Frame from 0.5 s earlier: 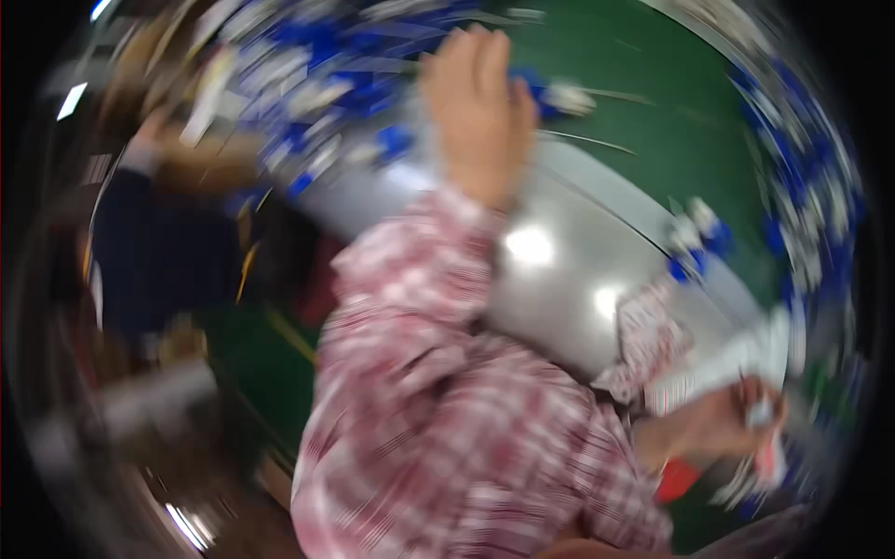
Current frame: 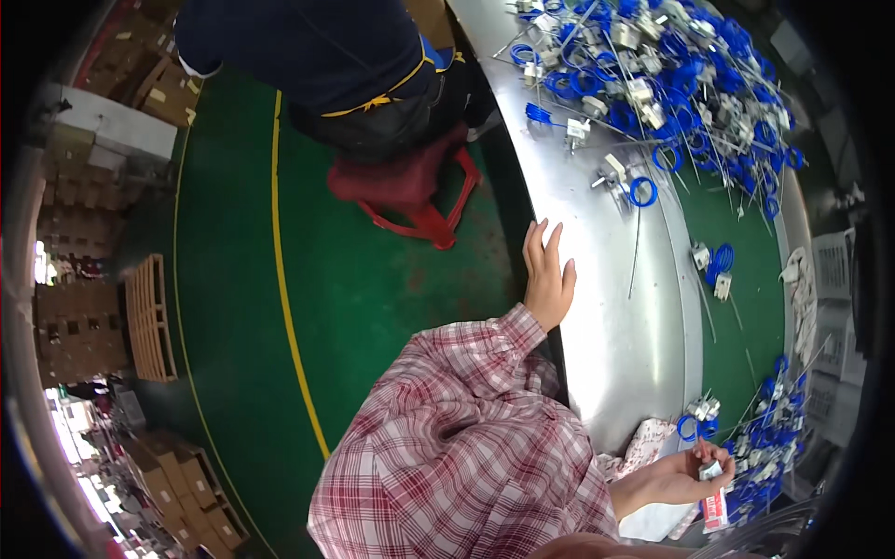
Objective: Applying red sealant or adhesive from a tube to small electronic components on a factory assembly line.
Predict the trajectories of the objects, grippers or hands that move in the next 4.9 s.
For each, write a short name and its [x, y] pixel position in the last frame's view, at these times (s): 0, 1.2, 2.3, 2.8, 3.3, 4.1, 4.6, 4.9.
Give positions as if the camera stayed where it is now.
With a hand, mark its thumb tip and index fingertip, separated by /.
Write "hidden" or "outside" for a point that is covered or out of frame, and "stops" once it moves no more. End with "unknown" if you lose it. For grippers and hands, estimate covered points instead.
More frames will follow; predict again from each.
red and white sealant tube: [713, 499] [588, 404] hidden hidden [517, 426] outside outside [615, 529]
thermostat with blue coil and metal probe: hidden hidden [541, 155] [534, 162] [511, 212] hidden hidden hidden
left hand: [570, 262]/[560, 228] [469, 292]/[488, 266] [533, 166]/[539, 160] [531, 179]/[536, 170] [518, 213]/[518, 207] [528, 15]/[528, 15] outside [687, 269]/[703, 276]
right hand: [732, 469]/[729, 456] [615, 398]/[626, 393] [514, 376]/[523, 381] [498, 382]/[505, 386] [539, 427]/[545, 431] outside outside/[600, 550] [635, 511]/[631, 506]

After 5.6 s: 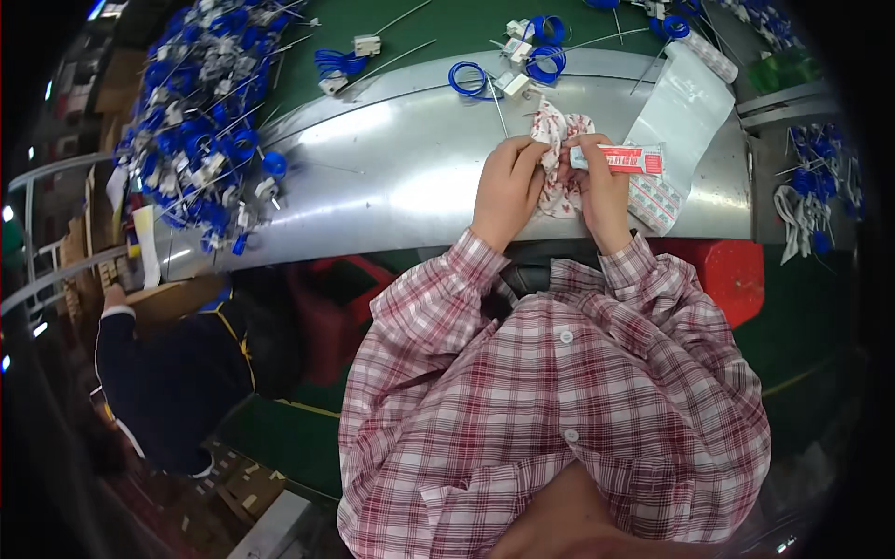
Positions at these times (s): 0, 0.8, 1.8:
red and white sealant tube: [618, 159] [536, 189] [387, 165]
red-stained white cloth: [558, 157] [506, 176] [506, 176]
thermostat with blue coil and metal probe: [333, 75] [328, 85] [350, 139]
left hand: [540, 172]/[543, 149] [339, 92]/[313, 85] [364, 149]/[314, 152]
right hand: [589, 142]/[575, 146] [554, 167]/[540, 135] [378, 111]/[360, 84]

